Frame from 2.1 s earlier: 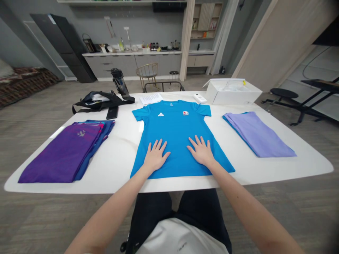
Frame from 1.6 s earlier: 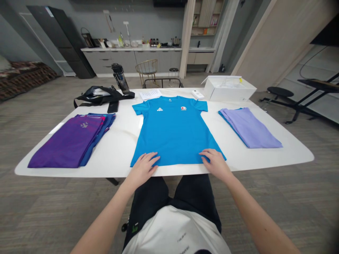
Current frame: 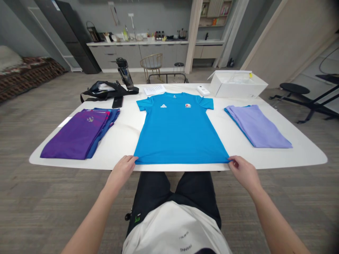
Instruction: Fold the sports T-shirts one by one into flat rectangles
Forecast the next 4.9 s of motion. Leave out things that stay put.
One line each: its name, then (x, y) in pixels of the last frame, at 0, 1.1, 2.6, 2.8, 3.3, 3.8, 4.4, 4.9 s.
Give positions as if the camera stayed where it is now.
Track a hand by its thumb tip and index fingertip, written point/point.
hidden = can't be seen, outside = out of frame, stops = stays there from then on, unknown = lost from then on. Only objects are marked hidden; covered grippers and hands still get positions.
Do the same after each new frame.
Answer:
left hand: (133, 162)/(139, 158) (157, 164)/(154, 165) (177, 134)/(176, 126) (175, 120)/(172, 113) (151, 102)/(145, 99) (145, 104)/(139, 104) (140, 100)/(138, 101) (154, 96)/(152, 95)
right hand: (231, 162)/(228, 160) (214, 160)/(218, 164) (180, 133)/(180, 125) (186, 117)/(189, 111) (203, 101)/(208, 101) (205, 101)/(214, 103) (217, 101)/(219, 102) (200, 95)/(201, 94)

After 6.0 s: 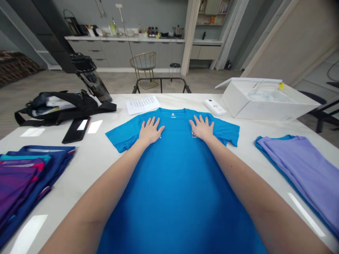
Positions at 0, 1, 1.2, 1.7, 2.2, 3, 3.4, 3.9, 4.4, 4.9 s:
blue sports T-shirt: (177, 173) (177, 173) (177, 173) (177, 173) (178, 172) (185, 170) (175, 177) (175, 176) (166, 174) (167, 181)
left hand: (164, 126)/(159, 118) (193, 246)/(188, 206) outside (207, 215)/(206, 202) (198, 119)/(199, 116) (195, 104)/(196, 105) (178, 127)/(173, 127) (173, 131)/(171, 132) (153, 115)/(151, 114) (158, 134)/(157, 125)
right hand: (190, 120)/(194, 116) (206, 226)/(209, 195) outside/(230, 237) (237, 194)/(232, 190) (234, 125)/(234, 122) (215, 113)/(216, 117) (186, 117)/(181, 112) (186, 111)/(185, 111) (183, 111)/(184, 107) (182, 134)/(182, 127)

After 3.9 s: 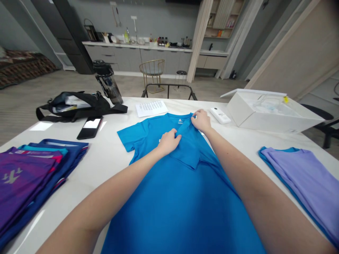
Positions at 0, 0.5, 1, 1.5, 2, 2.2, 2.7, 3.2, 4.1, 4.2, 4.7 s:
blue sports T-shirt: (177, 180) (169, 177) (170, 185) (169, 189) (168, 186) (169, 189) (166, 201) (163, 194) (166, 197) (166, 197) (168, 178)
left hand: (180, 136)/(178, 136) (161, 119)/(159, 118) (165, 138)/(165, 129) (191, 178)/(196, 170) (207, 197)/(215, 192) (210, 201)/(217, 197) outside outside (159, 150)/(161, 145) (160, 137)/(161, 133) (163, 127)/(160, 128)
right hand: (193, 117)/(192, 117) (190, 117)/(190, 114) (188, 139)/(188, 132) (203, 191)/(206, 183) outside/(259, 251) outside outside outside (204, 170)/(202, 171) (200, 150)/(198, 149) (191, 118)/(191, 116)

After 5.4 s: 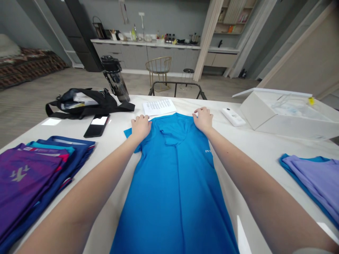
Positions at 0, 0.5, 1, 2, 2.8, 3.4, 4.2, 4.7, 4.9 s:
blue sports T-shirt: (175, 180) (175, 175) (182, 193) (184, 183) (189, 180) (189, 205) (196, 226) outside (209, 245)
left hand: (151, 122)/(150, 119) (133, 130)/(128, 134) (186, 99)/(180, 109) (176, 118)/(175, 118) (172, 114)/(174, 114) (178, 149)/(180, 141) outside unknown
right hand: (193, 114)/(193, 113) (158, 119)/(157, 118) (183, 113)/(182, 112) (198, 129)/(198, 128) (205, 122)/(205, 118) (191, 151)/(188, 148) (168, 232)/(164, 224) outside/(190, 247) outside

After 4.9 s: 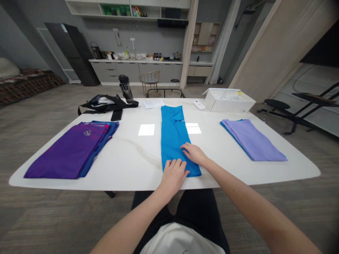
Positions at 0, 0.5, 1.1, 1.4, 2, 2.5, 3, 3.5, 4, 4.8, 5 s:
blue sports T-shirt: (177, 140) (177, 139) (177, 141) (177, 141) (177, 141) (178, 147) (177, 140) (174, 118) (174, 121) stops
left hand: (187, 169)/(185, 165) (169, 175)/(172, 171) (163, 182)/(169, 180) (160, 177)/(169, 176) (162, 178)/(166, 178) (165, 188)/(170, 186) (167, 160)/(171, 160) (167, 104)/(167, 106) (165, 106)/(163, 103) (172, 115)/(174, 113) (174, 120)/(171, 116)
right hand: (183, 150)/(180, 148) (186, 173)/(183, 170) (185, 179)/(184, 180) (188, 177)/(183, 178) (202, 174)/(197, 175) (202, 182)/(199, 185) (200, 161)/(197, 164) (182, 103)/(182, 104) (182, 106)/(183, 105) (174, 113)/(174, 111) (176, 118)/(178, 115)

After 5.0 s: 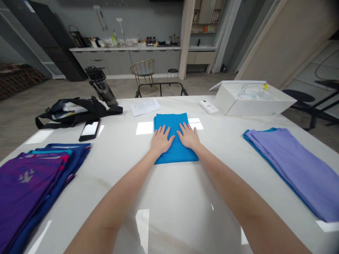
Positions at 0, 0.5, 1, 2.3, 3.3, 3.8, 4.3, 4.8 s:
blue sports T-shirt: (174, 138) (174, 138) (174, 140) (180, 196) hidden outside outside (283, 167)
left hand: (174, 136)/(170, 128) (175, 154)/(173, 143) (159, 166)/(161, 160) (162, 163)/(158, 153) unknown
right hand: (178, 132)/(180, 124) (179, 152)/(180, 141) (196, 164)/(192, 158) (195, 162)/(196, 152) unknown

